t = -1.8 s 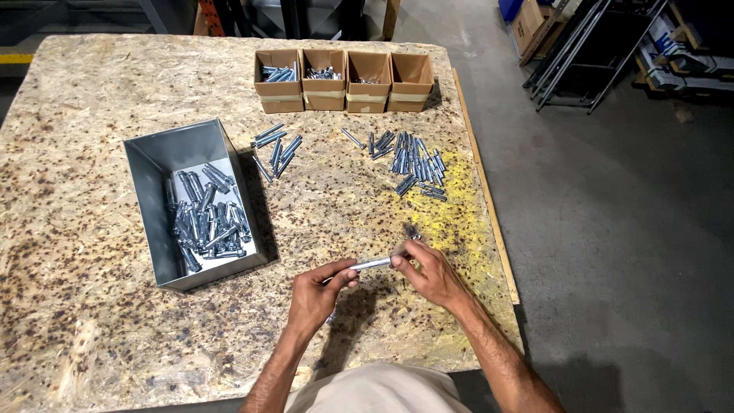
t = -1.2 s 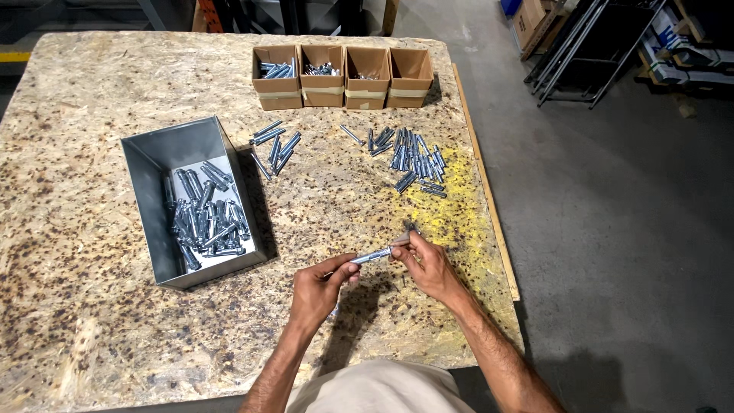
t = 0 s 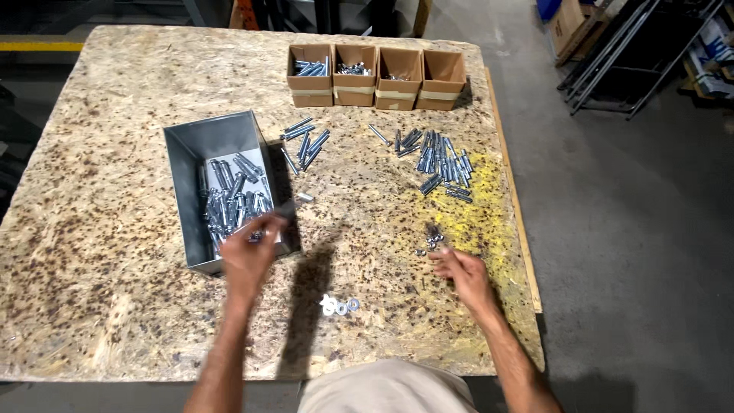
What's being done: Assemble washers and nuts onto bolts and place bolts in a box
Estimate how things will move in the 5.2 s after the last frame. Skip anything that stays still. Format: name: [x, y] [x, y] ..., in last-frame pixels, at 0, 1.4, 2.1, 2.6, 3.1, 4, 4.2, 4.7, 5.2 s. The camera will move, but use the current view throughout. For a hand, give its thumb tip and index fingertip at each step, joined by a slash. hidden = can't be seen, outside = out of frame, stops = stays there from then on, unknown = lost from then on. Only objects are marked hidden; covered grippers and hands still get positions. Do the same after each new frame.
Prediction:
metal anchor sleeve: [428, 182] [428, 182] [433, 180] [398, 231] [384, 261] [413, 274] [415, 269] [431, 265] [432, 256]
steel bolt: [310, 158] [310, 158] [310, 158] [310, 158] [310, 158] [310, 158] [310, 158] [322, 165] [360, 202]
left hand: [288, 224]/[284, 217] [286, 228]/[286, 220] [387, 273]/[391, 275] [386, 274]/[389, 272] [378, 275]/[383, 278] [344, 223]/[346, 217] [321, 184]/[326, 181] [315, 175]/[316, 167] [351, 210]/[350, 212]
right hand: [447, 252]/[436, 252] [443, 268]/[442, 256] [418, 214]/[424, 189] [419, 256]/[390, 235] [390, 272]/[378, 256] [413, 291]/[403, 284] [413, 288]/[406, 283] [425, 286]/[419, 278] [419, 276]/[433, 245]

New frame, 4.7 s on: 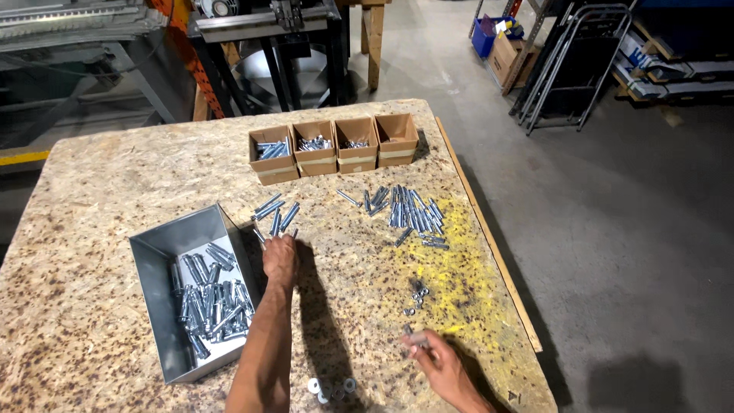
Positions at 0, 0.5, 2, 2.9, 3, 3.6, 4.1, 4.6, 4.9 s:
metal anchor sleeve: [411, 335] [409, 327] [402, 344] [400, 345] [403, 346] [391, 359] [388, 358] [382, 355] [382, 359]
steel bolt: [292, 237] [333, 277] [377, 349] [402, 340] [405, 340] [391, 353] [387, 353] [379, 353] [381, 357]
left hand: [287, 249]/[287, 240] [325, 284]/[325, 286] [359, 346]/[364, 343] [370, 360]/[366, 356] [342, 370]/[346, 355] [309, 401]/[309, 372] [309, 366]/[309, 353] [374, 352]/[376, 348] [378, 358]/[376, 346]
right hand: [412, 352]/[405, 344] [403, 345]/[412, 307] [405, 347]/[399, 333] [401, 353]/[393, 341] [402, 353]/[396, 345] [394, 363]/[386, 354] [391, 366]/[385, 354] [386, 361]/[382, 353] [386, 359]/[381, 344]

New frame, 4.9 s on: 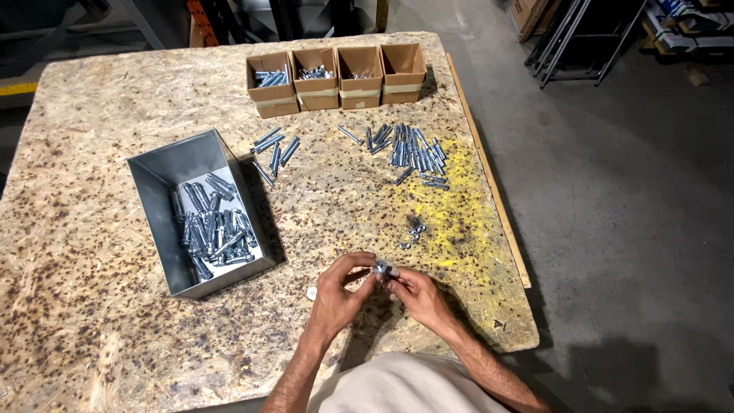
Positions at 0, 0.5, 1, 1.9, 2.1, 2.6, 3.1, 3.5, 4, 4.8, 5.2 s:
metal anchor sleeve: [382, 275] hidden hidden [361, 267] [359, 269] [361, 270] [364, 268] [368, 267] [377, 269] stops
steel bolt: [381, 271] [376, 270] [378, 268] [361, 264] [359, 265] [361, 266] [365, 265] [369, 264] [378, 268] stops
flat steel washer: [381, 266] [375, 266] [378, 266] [360, 255] [360, 256] [362, 258] [366, 258] [371, 255] [385, 262] [391, 267] [392, 263]
steel hex nut: hidden hidden hidden hidden hidden [413, 245] [410, 245] [407, 237] [388, 261] [394, 264] [395, 262]
left hand: [378, 277]/[377, 267] [381, 280]/[378, 267] [384, 280]/[380, 265] [362, 278]/[358, 265] [359, 280]/[356, 266] [360, 282]/[358, 267] [365, 281]/[362, 266] [367, 279]/[366, 266] [369, 281]/[371, 269] stops
right hand: [385, 283]/[380, 271] [384, 291]/[382, 272] [384, 285]/[389, 259] [415, 258]/[413, 247] [411, 253]/[409, 241] [417, 251]/[414, 242] [412, 252]/[410, 233] [411, 245]/[407, 231] [394, 265]/[387, 252] [393, 265]/[416, 268] [400, 266]/[391, 251]

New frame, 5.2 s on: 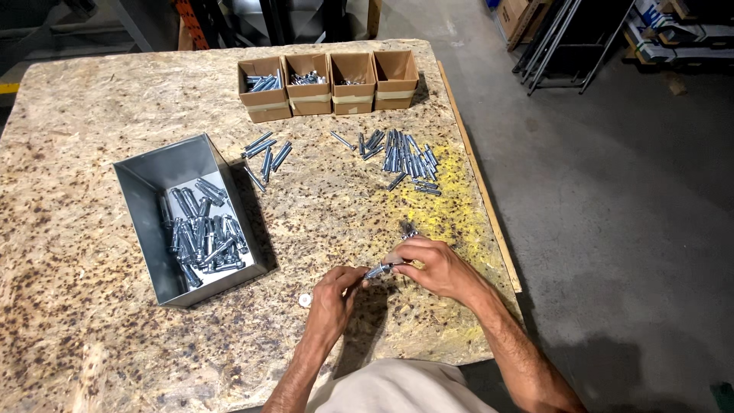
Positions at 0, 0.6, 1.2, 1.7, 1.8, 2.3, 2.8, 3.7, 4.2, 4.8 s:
steel bolt: [375, 272] [377, 274] [373, 272] [372, 267] [373, 265] [377, 266] [180, 234] hidden hidden hidden
left hand: [361, 288]/[366, 271] [361, 289]/[367, 274] [360, 287]/[365, 273] [360, 282]/[358, 267] [361, 282]/[359, 268] [359, 283]/[360, 266] [187, 228]/[187, 226] [211, 206]/[209, 200] [363, 276]/[367, 270] [374, 286]/[377, 280]
right hand: [393, 271]/[384, 255] [392, 266]/[408, 270] [387, 273]/[382, 260] [388, 265]/[387, 252] [393, 265]/[385, 253] [391, 269]/[383, 252] [404, 263]/[400, 243] [427, 246]/[424, 235] [444, 244]/[435, 240] [426, 246]/[422, 226]

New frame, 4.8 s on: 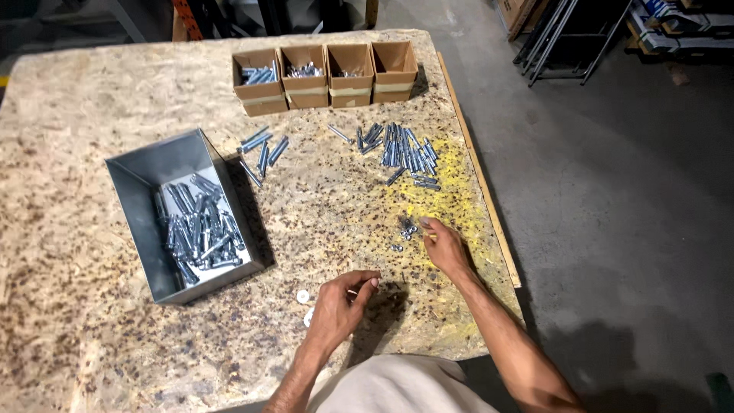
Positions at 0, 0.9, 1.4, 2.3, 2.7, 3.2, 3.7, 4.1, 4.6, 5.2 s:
bunch of hex nuts: [407, 232] [406, 239] [407, 247] stops
left hand: [375, 282]/[378, 276] [375, 287]/[377, 282] [378, 289]/[381, 283] [376, 287]/[378, 283] [376, 287]/[379, 282] [373, 286]/[376, 281] [381, 295]/[383, 289] [384, 298]/[385, 290] stops
right hand: [427, 241]/[423, 221] [422, 243]/[408, 222] [420, 252]/[403, 232] [429, 246]/[425, 253] [423, 254]/[416, 248] [416, 261]/[405, 252] [425, 251]/[423, 251] [436, 254]/[428, 244] [410, 265]/[418, 251] [390, 284]/[397, 270]

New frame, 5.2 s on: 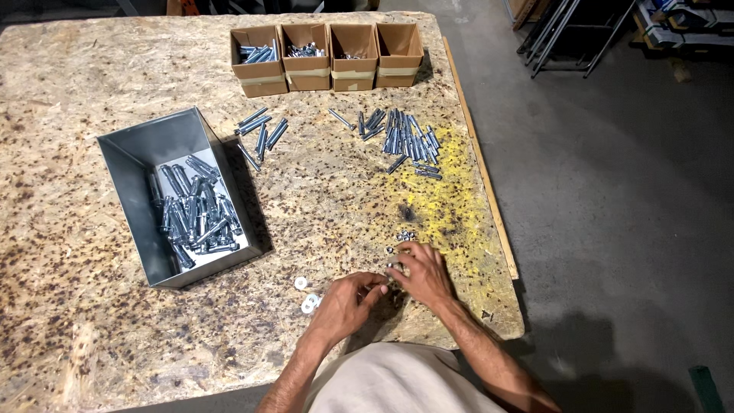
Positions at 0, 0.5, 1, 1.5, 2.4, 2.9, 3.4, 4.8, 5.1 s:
bunch of hex nuts: [405, 236] [403, 236] [386, 261] stops
metal anchor sleeve: [397, 164] [397, 164] [397, 164] [397, 164] [403, 195] [407, 214] [403, 223] [363, 248] [323, 237]
steel bolt: [275, 132] [275, 132] [275, 132] [275, 132] [275, 132] [276, 130] [327, 197] [358, 250] [324, 237]
left hand: [384, 288]/[385, 283] [393, 310]/[394, 305] [392, 312]/[390, 308] [388, 293]/[385, 287] [299, 183]/[294, 182] [274, 153]/[273, 153] [314, 209]/[315, 213] [341, 262]/[340, 251] [313, 253]/[305, 239]
right hand: [388, 272]/[395, 259] [407, 251]/[406, 228] [386, 270]/[382, 257] [399, 223]/[394, 206] [385, 228]/[385, 225] [408, 224]/[409, 211] [396, 229]/[403, 214] [370, 255]/[368, 248] [394, 264]/[395, 253]

